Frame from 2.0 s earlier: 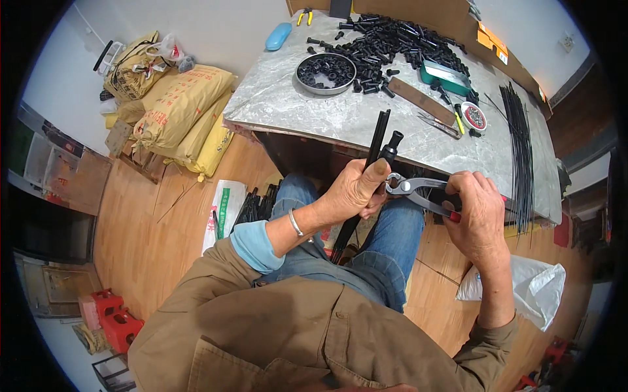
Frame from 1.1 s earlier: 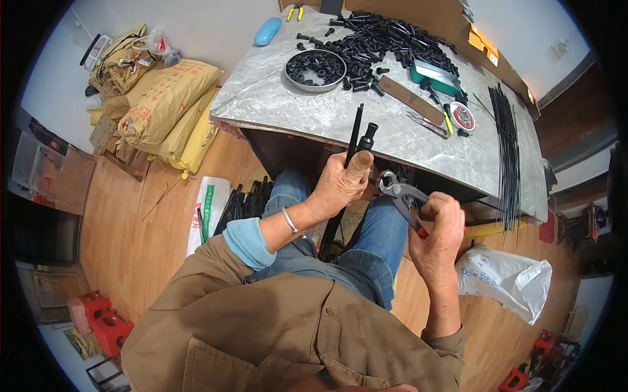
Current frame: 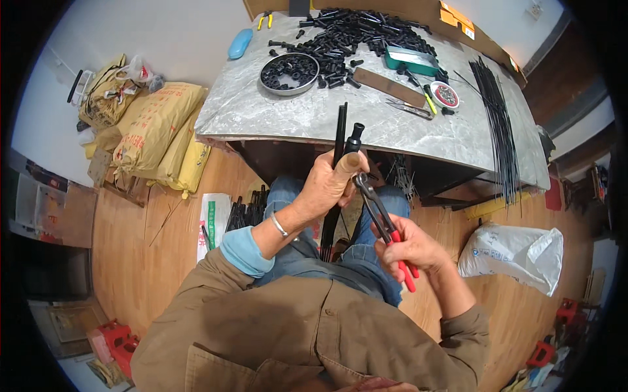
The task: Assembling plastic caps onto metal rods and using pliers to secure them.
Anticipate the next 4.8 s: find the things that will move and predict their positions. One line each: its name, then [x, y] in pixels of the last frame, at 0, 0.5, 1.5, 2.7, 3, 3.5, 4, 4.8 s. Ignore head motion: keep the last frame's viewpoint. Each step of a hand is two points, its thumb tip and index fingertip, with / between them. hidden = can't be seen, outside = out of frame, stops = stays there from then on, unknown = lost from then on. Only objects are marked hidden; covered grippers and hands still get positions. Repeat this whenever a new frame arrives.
red-handled pincer pliers: [384, 227] [387, 226] [399, 213] [371, 244] [386, 215] [383, 233] [389, 228] [401, 177]
left hand: [359, 153]/[360, 174] [347, 153]/[364, 176] [349, 162]/[362, 179] [356, 169]/[365, 202] [344, 155]/[358, 187] [347, 156]/[364, 195] [351, 156]/[366, 193] [339, 134]/[358, 161]
right hand: [384, 253]/[378, 235] [390, 255]/[388, 251] [408, 245]/[410, 233] [396, 268]/[373, 287] [391, 248]/[393, 234] [385, 249]/[367, 244] [387, 249]/[377, 250] [424, 188]/[424, 176]

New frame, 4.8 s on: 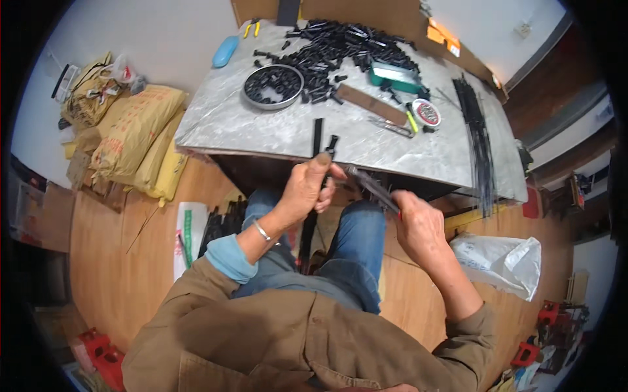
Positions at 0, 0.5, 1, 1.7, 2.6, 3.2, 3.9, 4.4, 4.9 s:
red-handled pincer pliers: [382, 195] [423, 96] [427, 92] [379, 163] [378, 167] [367, 172] [361, 169] [363, 239] [364, 251]
bundle of black metal rods: [313, 196] [321, 183] [329, 174] [321, 195] [315, 202] [316, 202] [316, 204] [311, 205] [315, 208]
left hand: [322, 153]/[340, 180] [331, 149]/[346, 177] [343, 143]/[354, 171] [333, 169]/[349, 166] [326, 168]/[346, 171] [325, 163]/[346, 165] [331, 168]/[351, 176] [324, 160]/[348, 191] [330, 166]/[348, 195]
right hand: [404, 206]/[404, 195] [433, 111]/[436, 112] [432, 107]/[436, 109] [363, 165]/[352, 175] [357, 167]/[350, 173] [345, 177]/[339, 184] [343, 178]/[342, 185] [361, 253]/[356, 250] [363, 257]/[355, 261]

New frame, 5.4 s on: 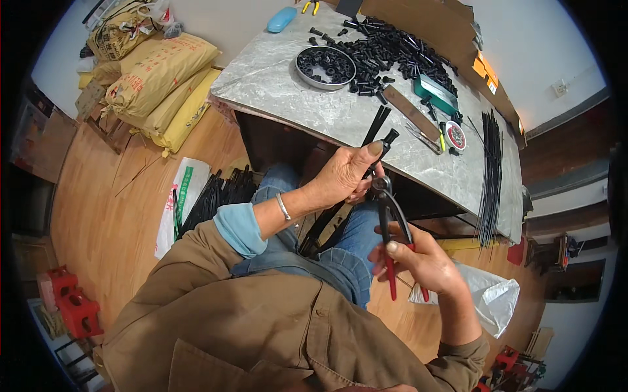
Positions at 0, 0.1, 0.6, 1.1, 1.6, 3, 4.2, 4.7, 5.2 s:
red-handled pincer pliers: [397, 233] [401, 236] [401, 230] [417, 152] [420, 157] stops
bundle of black metal rods: [345, 186] [348, 187] [350, 187] [328, 155] [324, 144] [358, 222] [368, 229] [371, 229] [362, 226]
left hand: [375, 144]/[378, 179] [378, 146]/[380, 181] [384, 151]/[383, 182] [367, 118]/[354, 125] [243, 45]/[248, 68] [394, 181]/[382, 195] [399, 185]/[387, 203] [406, 194]/[394, 205] [405, 197]/[395, 198]
right hand: [388, 241]/[378, 234] [393, 245]/[383, 239] [391, 238]/[389, 238] [402, 155]/[421, 154] [364, 234]/[359, 221] [374, 207]/[376, 210] [405, 206]/[405, 203] [420, 199]/[407, 199] [386, 206]/[380, 203]

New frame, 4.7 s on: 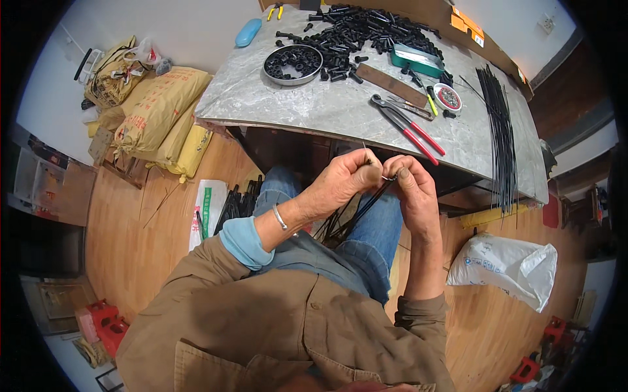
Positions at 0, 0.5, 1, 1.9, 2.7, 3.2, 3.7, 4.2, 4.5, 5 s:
bundle of black metal rods: [353, 211] [347, 210] [341, 208] [333, 173] [342, 182] stops
small black plastic cap: hidden hidden hidden hidden [342, 71] [355, 126] stops
left hand: [380, 167]/[375, 182] [381, 170]/[373, 174] [385, 166]/[376, 169] [311, 72]/[306, 70] [335, 67]/[345, 67] [348, 119]/[361, 121] [349, 117]/[355, 117] [351, 118]/[357, 118] stops
right hand: [402, 169]/[389, 173] [372, 185]/[367, 183] [356, 186]/[359, 181] [345, 155]/[341, 159] [352, 159]/[351, 163] [347, 160]/[343, 164] stops

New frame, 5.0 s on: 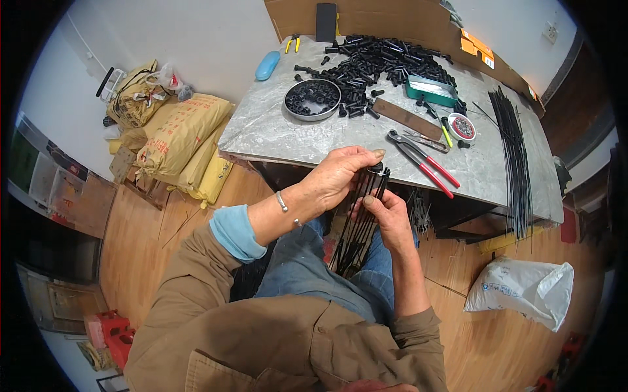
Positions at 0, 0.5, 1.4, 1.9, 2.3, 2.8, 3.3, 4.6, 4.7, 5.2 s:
bundle of black metal rods: [359, 220] [359, 220] [360, 221] [361, 222] [362, 223] [363, 225] [366, 228] [376, 240] [376, 238] [371, 237]
small black plastic cap: [376, 167] [378, 167] [375, 165] [378, 167] [384, 167] [389, 177] [390, 182] [393, 202] [393, 197] [387, 183]
left hand: [374, 156]/[378, 157] [376, 156]/[377, 160] [373, 154]/[379, 157] [382, 155]/[379, 157] [385, 170]/[388, 162] [385, 176]/[390, 172] [388, 181]/[394, 176] [392, 202]/[404, 199] [393, 195]/[403, 192] [393, 192]/[387, 180]
right hand: [366, 197]/[363, 201] [368, 197]/[363, 200] [367, 196]/[363, 200] [369, 195]/[364, 199] [370, 195]/[366, 198] [389, 189]/[380, 191] [383, 196]/[379, 199] [388, 210]/[388, 216] [387, 206]/[389, 213] [384, 194]/[389, 209]

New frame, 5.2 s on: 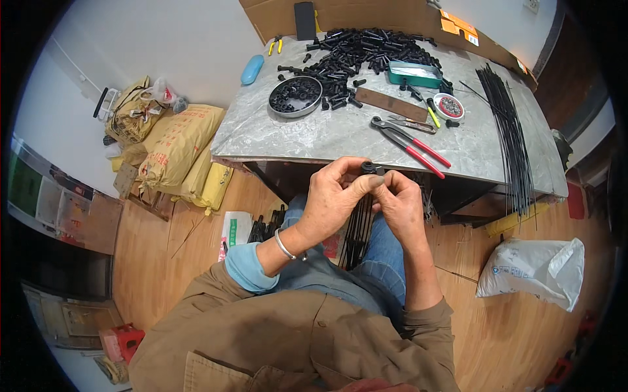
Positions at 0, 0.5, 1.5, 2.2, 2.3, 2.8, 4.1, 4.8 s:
red-handled pincer pliers: [411, 146] [411, 146] [411, 146] [411, 146] [411, 146] [411, 146] [409, 137] [384, 180]
bundle of black metal rods: [358, 223] [355, 224] [342, 221] [331, 221] [329, 221] [321, 223] [310, 214] [319, 216]
small black plastic cap: [368, 168] [363, 169] [350, 165] [340, 166] [338, 166] [334, 170] hidden hidden
left hand: [374, 176]/[370, 165] [367, 177]/[367, 168] [358, 174]/[358, 171] [353, 178]/[355, 185] [342, 171]/[352, 183] [334, 171]/[346, 186] [317, 155]/[334, 188] [325, 155]/[344, 179]
right hand: [368, 180]/[376, 195] [364, 186]/[370, 195] [358, 189]/[358, 194] [359, 194]/[365, 195] [361, 185]/[369, 176] [350, 180]/[357, 178] [415, 143]/[423, 141] [410, 185]/[410, 174]

